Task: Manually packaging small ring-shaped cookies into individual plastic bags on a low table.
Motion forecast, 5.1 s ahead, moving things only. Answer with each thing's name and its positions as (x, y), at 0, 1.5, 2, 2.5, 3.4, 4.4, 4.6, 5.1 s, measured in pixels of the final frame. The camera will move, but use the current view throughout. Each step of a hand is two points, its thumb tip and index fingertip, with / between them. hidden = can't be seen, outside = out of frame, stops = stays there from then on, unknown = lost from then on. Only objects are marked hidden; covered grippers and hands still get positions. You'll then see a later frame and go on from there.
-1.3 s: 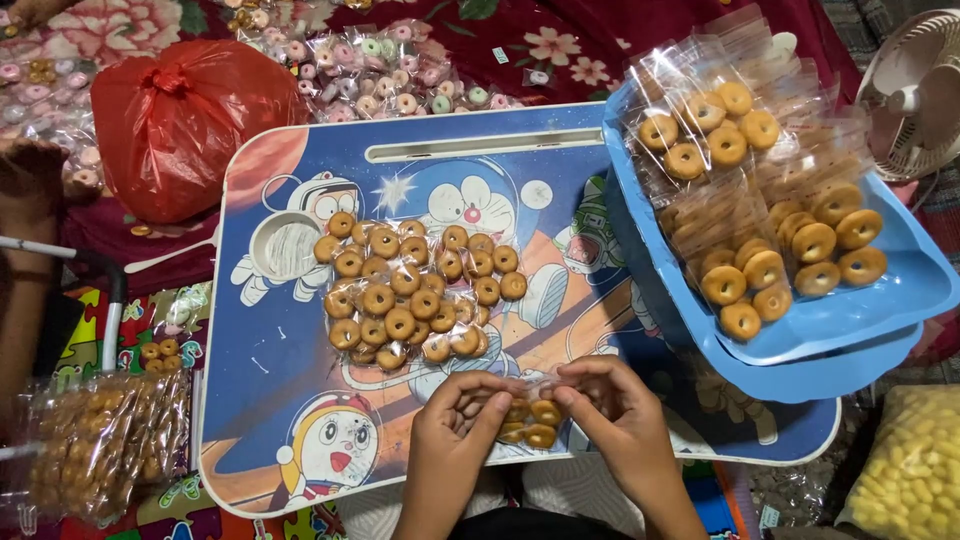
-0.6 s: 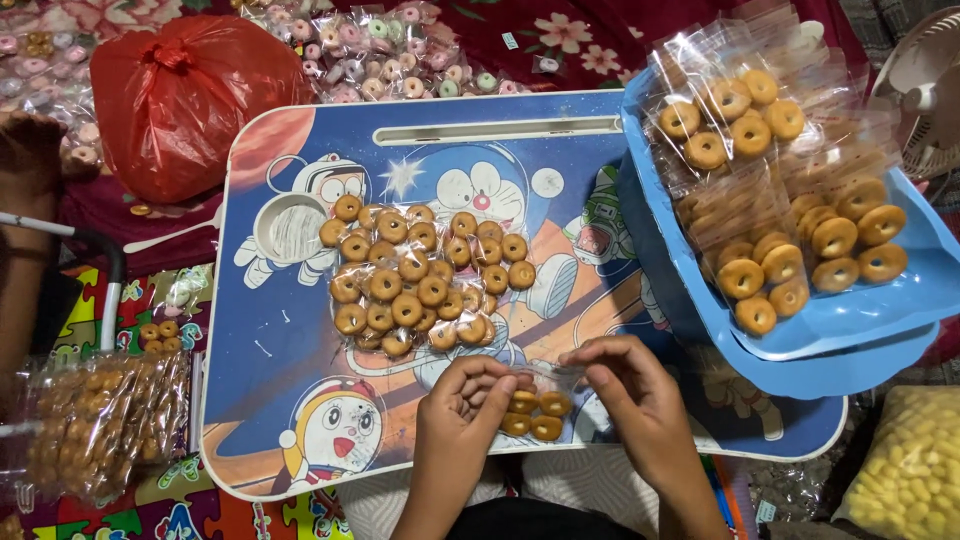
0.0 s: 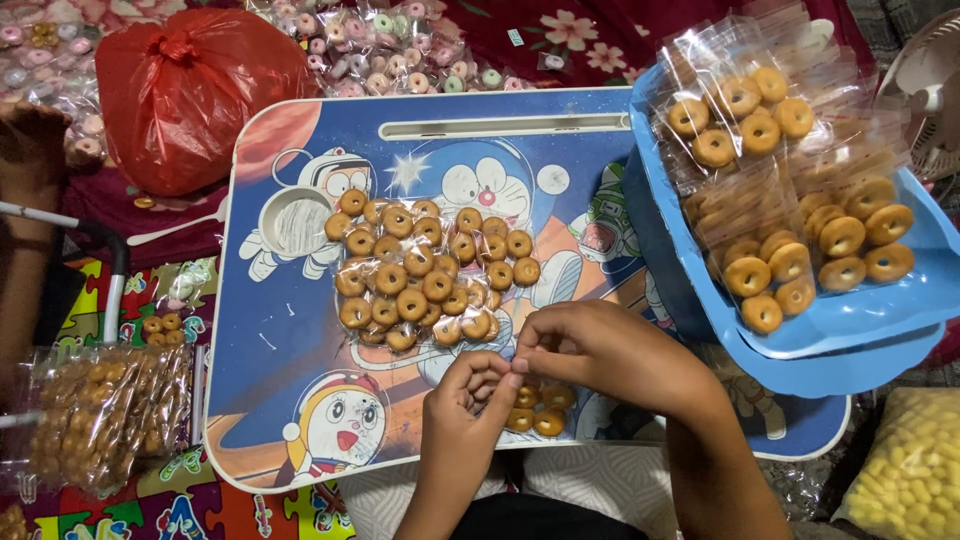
small clear bag of ring cookies: (537, 405) (531, 406) (532, 403) (528, 400) (526, 396) stops
left hand: (515, 378)/(514, 375) (515, 378)/(518, 374) (512, 375)/(517, 376) (501, 373)/(509, 373) (496, 374)/(502, 373) (488, 372)/(494, 372) stops
right hand: (515, 366)/(531, 375) (525, 365)/(527, 368) (554, 357)/(557, 370) (589, 351)/(586, 362) (644, 355)/(637, 364) (666, 371)/(658, 366) (653, 378)/(654, 370) (694, 398)/(698, 381)

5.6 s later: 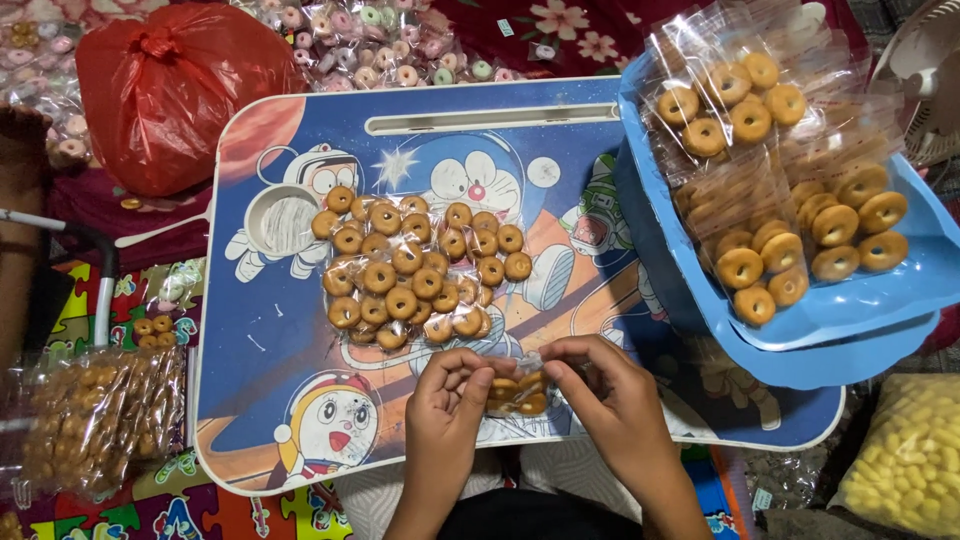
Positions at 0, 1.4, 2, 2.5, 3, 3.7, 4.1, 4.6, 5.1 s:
small clear bag of ring cookies: (518, 390) (527, 390) (529, 392) (530, 395) (533, 424) (534, 412) (544, 367) (504, 201) (504, 201)
left hand: (485, 371)/(489, 369) (497, 401)/(502, 372) (499, 404)/(498, 381) (496, 408)/(489, 397) (493, 406)/(500, 405) (510, 428)/(500, 385) (442, 411)/(433, 368) (434, 406)/(437, 402) (404, 385)/(429, 388)
right hand: (552, 366)/(544, 358) (559, 398)/(549, 370) (566, 400)/(544, 368) (567, 399)/(560, 390) (548, 435)/(550, 367) (559, 413)/(557, 379) (556, 391)/(562, 326) (537, 370)/(531, 286) (828, 245)/(834, 199)

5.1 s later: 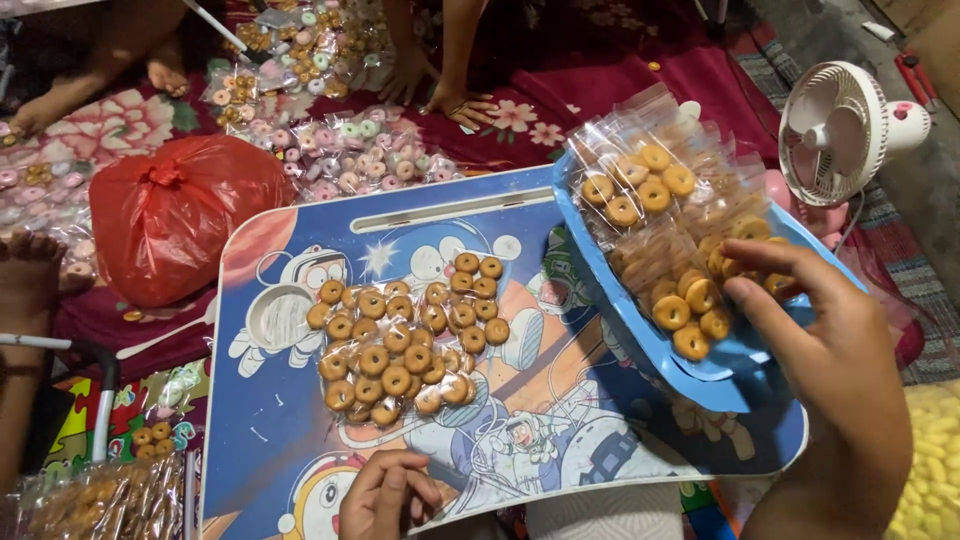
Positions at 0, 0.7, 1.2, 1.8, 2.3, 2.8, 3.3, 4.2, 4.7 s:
small clear bag of ring cookies: (690, 315) (692, 314) (701, 301) (527, 460) (518, 455) (520, 465) (518, 467) (528, 464) (527, 465)
left hand: (402, 460)/(426, 461) (407, 460)/(423, 456) (406, 460)/(421, 457) (528, 467)/(520, 429) (518, 462)/(512, 434) (506, 457)/(512, 442) (489, 448)/(495, 439) outside outside
right hand: (731, 288)/(728, 251) (699, 264)/(708, 261) (750, 262)/(751, 266) (549, 423)/(544, 421) (535, 452)/(536, 418) (542, 451)/(551, 442) (541, 457)/(545, 429) (555, 451)/(556, 432) (554, 452)/(555, 433)

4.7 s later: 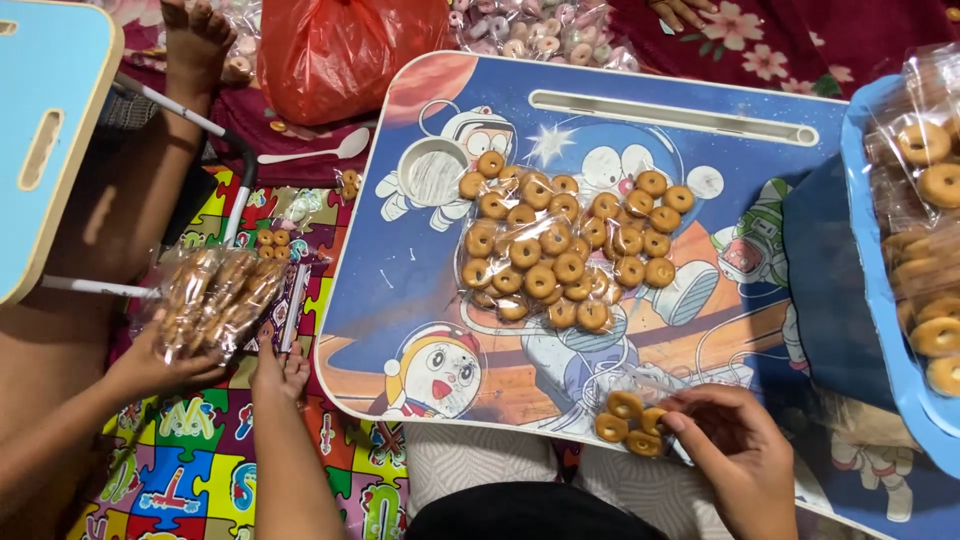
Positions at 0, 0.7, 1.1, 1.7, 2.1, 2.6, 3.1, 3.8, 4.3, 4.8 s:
small clear bag of ring cookies: (631, 418) (632, 420) (632, 425) (630, 423) (626, 417) (659, 416) (676, 415) (671, 417) stops
purple patterned pouch: (286, 305) (297, 268) (323, 170) (395, 1) hidden hidden hidden hidden hidden hidden
left hand: (264, 333)/(276, 348) (293, 307)/(304, 341) (307, 214)/(318, 222) (358, 29)/(363, 43) (454, 87)/(447, 34) (651, 397)/(648, 383) (652, 388)/(647, 387) stops
right hand: (670, 421)/(678, 402) (671, 418)/(677, 398) (668, 430)/(676, 409) (663, 446)/(674, 407) (656, 426)/(670, 408) (680, 422)/(692, 407) (760, 363)/(725, 340) (658, 374)/(654, 383) (657, 374)/(654, 390) (661, 363)/(667, 383)

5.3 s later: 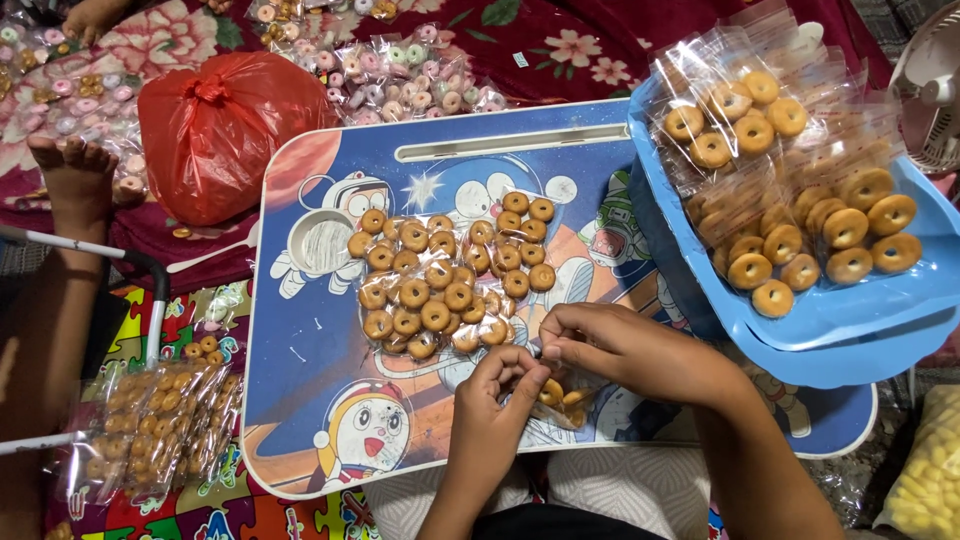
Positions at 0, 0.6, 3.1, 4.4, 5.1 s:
small clear bag of ring cookies: (562, 397) (559, 391) (543, 387) stops
left hand: (542, 369)/(541, 378) (540, 368)/(538, 375) (512, 356)/(511, 355) (517, 362)/(516, 371) (534, 377)/(514, 334)
right hand: (543, 346)/(565, 364) (558, 337)/(586, 357) outside (581, 405)/(583, 340) (569, 379)/(570, 347)

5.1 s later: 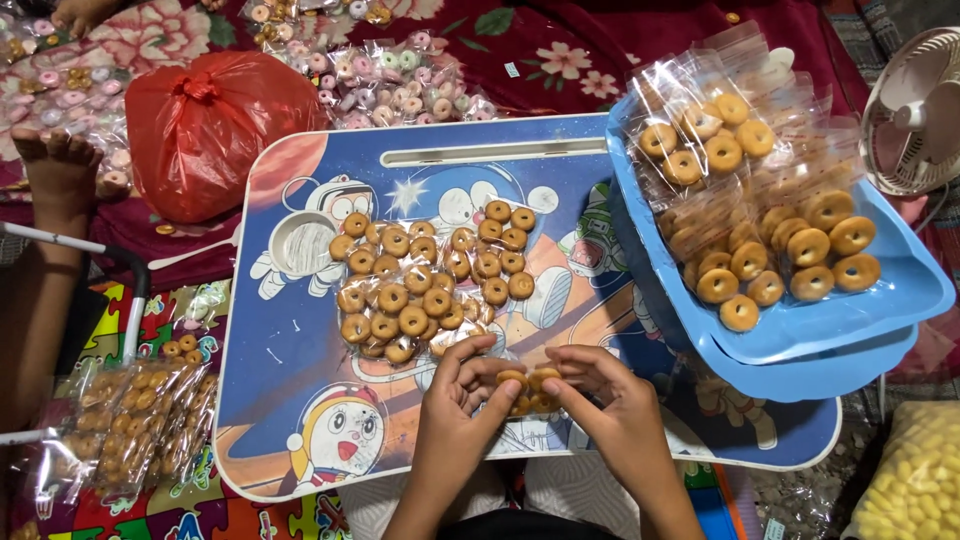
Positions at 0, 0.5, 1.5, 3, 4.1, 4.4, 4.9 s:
small clear bag of ring cookies: (528, 390) (528, 384) (524, 388) (527, 416) (497, 360) (367, 248) (363, 231)
left hand: (514, 383)/(496, 341) (498, 375)/(509, 365) (490, 391)/(506, 372) (488, 409)/(494, 402) (466, 372)/(469, 346) (431, 262)/(403, 222) (346, 245)/(327, 218)
right hand: (549, 387)/(550, 355) (561, 374)/(549, 365) (562, 390)/(543, 368) (579, 398)/(576, 397) (594, 398)/(587, 377) (611, 396)/(601, 378) (583, 414)/(572, 395)

